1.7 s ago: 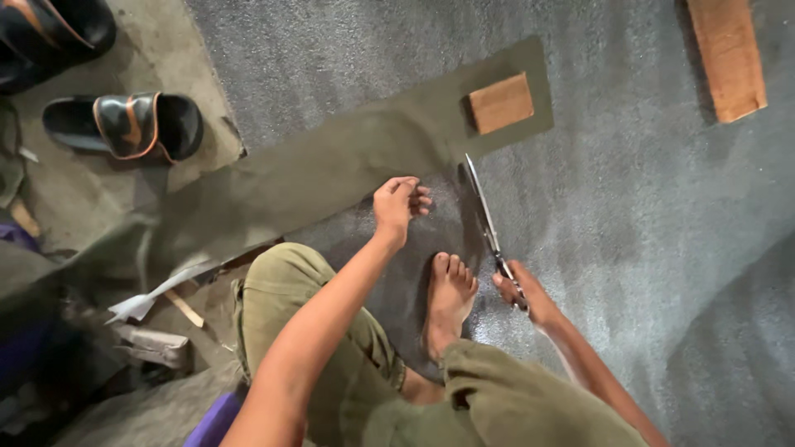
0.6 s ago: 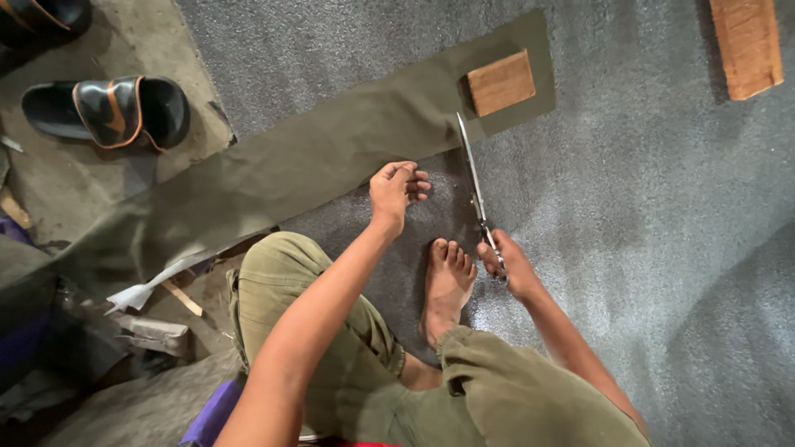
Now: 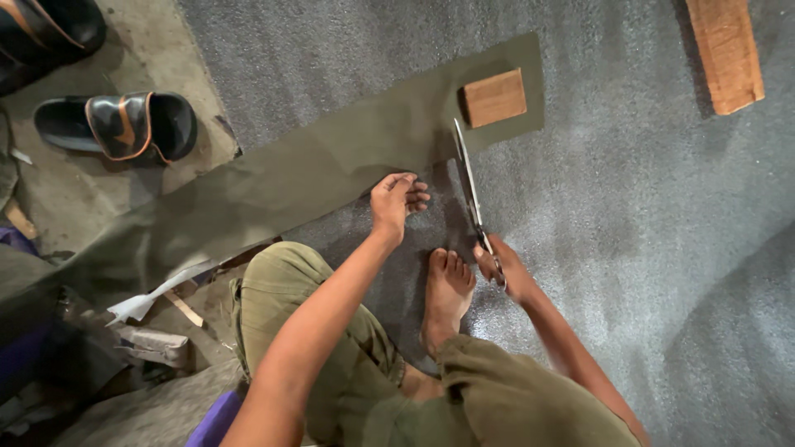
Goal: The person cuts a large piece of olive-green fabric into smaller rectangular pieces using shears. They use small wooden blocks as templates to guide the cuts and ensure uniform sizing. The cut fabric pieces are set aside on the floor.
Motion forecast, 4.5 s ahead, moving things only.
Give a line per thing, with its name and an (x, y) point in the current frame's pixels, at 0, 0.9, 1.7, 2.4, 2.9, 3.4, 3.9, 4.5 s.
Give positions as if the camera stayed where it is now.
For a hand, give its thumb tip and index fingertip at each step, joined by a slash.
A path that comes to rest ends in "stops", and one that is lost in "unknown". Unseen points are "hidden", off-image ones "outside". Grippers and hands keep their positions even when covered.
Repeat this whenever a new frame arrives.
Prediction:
large metal shears: (476, 211) (469, 186) (477, 159) (545, 197) (550, 180) (476, 216) (488, 211) (494, 205)
long olive-green fabric strip: (292, 178) (289, 178) (278, 178) (274, 176) (316, 132) stops
left hand: (407, 177)/(414, 177) (408, 176)/(416, 176) (409, 176)/(414, 175) (423, 145)/(398, 98) (515, 71)/(499, 11) (364, 121)/(347, 75) stops
right hand: (476, 248)/(478, 257) (464, 222)/(470, 232) (469, 195)/(482, 214) (531, 232)/(531, 251) (528, 224)/(532, 231) (477, 257)/(478, 254) (486, 256)/(485, 256) (492, 245)/(493, 250)

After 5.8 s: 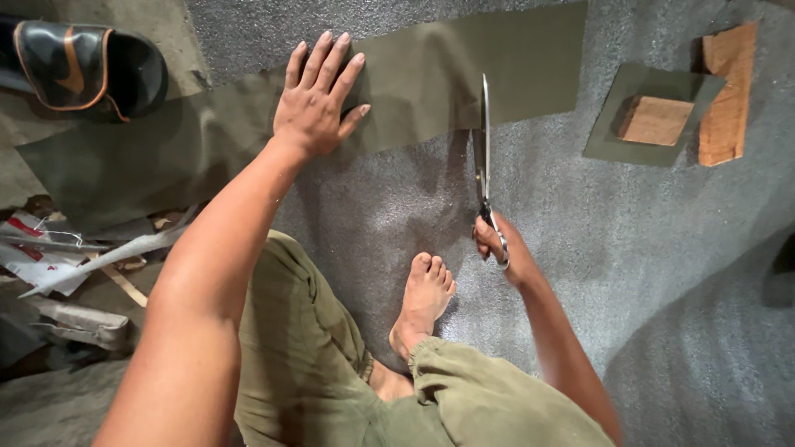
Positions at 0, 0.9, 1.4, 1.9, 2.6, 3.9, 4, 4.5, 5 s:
large metal shears: (484, 180) (486, 143) (494, 153) (492, 155) (488, 173) (482, 136) (482, 135) (486, 136) (485, 128)
right hand: (478, 222)/(479, 237) (482, 190)/(475, 203) (507, 200)/(479, 207) (499, 200)/(492, 214) (506, 225)/(478, 225) (477, 182)/(483, 198) (476, 182)/(483, 197) (492, 179)/(475, 194) (478, 171)/(485, 190)

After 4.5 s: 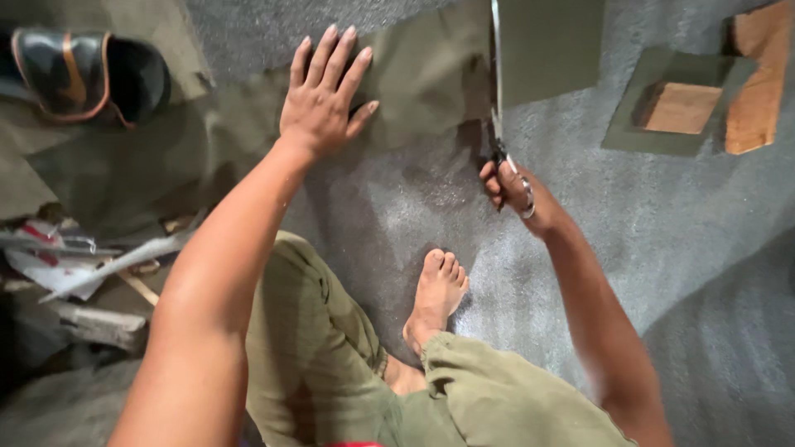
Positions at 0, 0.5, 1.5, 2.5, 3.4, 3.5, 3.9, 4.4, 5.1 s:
large metal shears: (498, 119) (496, 111) (486, 249) (502, 238) (506, 221) (505, 216) (503, 218) (500, 215) (485, 186)
long olive-green fabric strip: (306, 108) hidden hidden hidden (333, 109) (330, 113) (328, 116) stops
right hand: (504, 163)/(487, 178) (490, 155)/(497, 174) (484, 297)/(483, 295) (501, 282)/(496, 283) (509, 266)/(499, 268) (509, 263)/(498, 265) (505, 267)/(497, 264) (505, 267)/(486, 257) (475, 231)/(486, 243)

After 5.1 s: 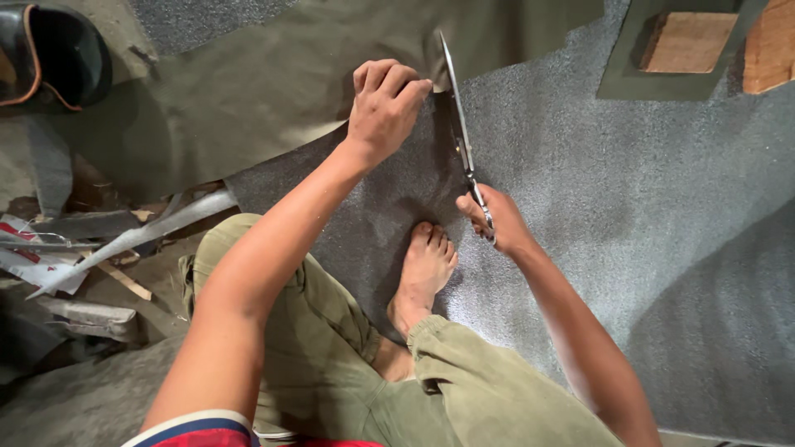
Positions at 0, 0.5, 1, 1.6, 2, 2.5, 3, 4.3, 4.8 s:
large metal shears: (467, 149) (467, 134) (470, 133) (472, 133) (475, 128) (474, 135) (473, 142) (484, 224) (463, 209)
long olive-green fabric strip: (286, 84) (277, 87) (272, 94) (273, 96) (258, 94) (260, 113) (250, 115) (321, 62) (315, 59)
left hand: (420, 93)/(427, 84) (423, 97)/(431, 86) (425, 98)/(433, 87) (429, 112)/(436, 101) (425, 117)/(428, 106) (439, 151)/(442, 140) (436, 153)/(438, 144) outside (393, 129)/(404, 139)
right hand: (458, 198)/(472, 212) (463, 189)/(471, 203) (460, 185)/(478, 203) (466, 186)/(476, 202) (462, 181)/(477, 197) (463, 186)/(475, 201) (461, 186)/(481, 203) (471, 274)/(472, 277) (463, 261)/(461, 255)

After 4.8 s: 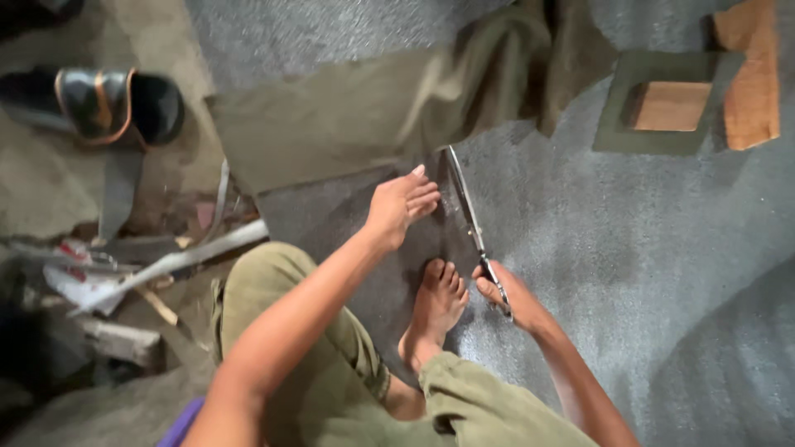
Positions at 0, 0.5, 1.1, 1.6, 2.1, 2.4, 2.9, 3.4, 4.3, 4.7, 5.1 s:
large metal shears: (477, 236) (489, 218) (477, 210) (458, 198) (457, 189) (460, 189) (457, 157) (451, 146) (615, 140) (534, 213) (473, 231)
long olive-green fabric strip: (360, 112) (368, 111) (365, 111) (363, 114) (365, 115) (371, 114) (371, 117) (334, 122) (349, 112) (377, 112) (382, 106)
olive-green fabric rectangle: hidden hidden hidden hidden hidden hidden hidden (482, 73) (603, 63) (595, 66) (595, 66)
left hand: (418, 167)/(427, 176) (403, 145)/(422, 154) (376, 152)/(394, 154) (379, 150)/(395, 157) (382, 152)/(397, 157) (384, 150)/(400, 157) (389, 151)/(402, 159) (388, 148)/(404, 160) (431, 131)/(450, 138) (462, 181)/(457, 165) (359, 174)/(327, 104)
right hand: (476, 281)/(475, 278) (487, 258)/(482, 261) (470, 255)/(462, 254) (455, 248)/(454, 246) (447, 231)/(464, 249) (453, 231)/(459, 242) (450, 200)/(462, 218) (446, 188)/(460, 207) (575, 174)/(570, 198) (510, 255)/(516, 260) (469, 276)/(477, 283)

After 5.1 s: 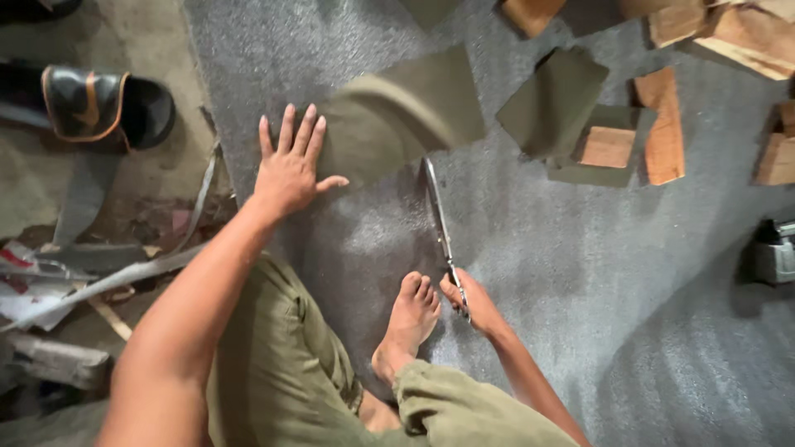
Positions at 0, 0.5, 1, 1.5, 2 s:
large metal shears: (446, 242) (439, 241) (432, 216) (427, 208) (423, 187)
left hand: (346, 184)/(320, 118) (309, 193)/(318, 110) stops
right hand: (443, 282)/(449, 291) (435, 280)/(442, 285) (428, 258)/(439, 259) (425, 247)/(441, 262) (415, 229)/(433, 241)

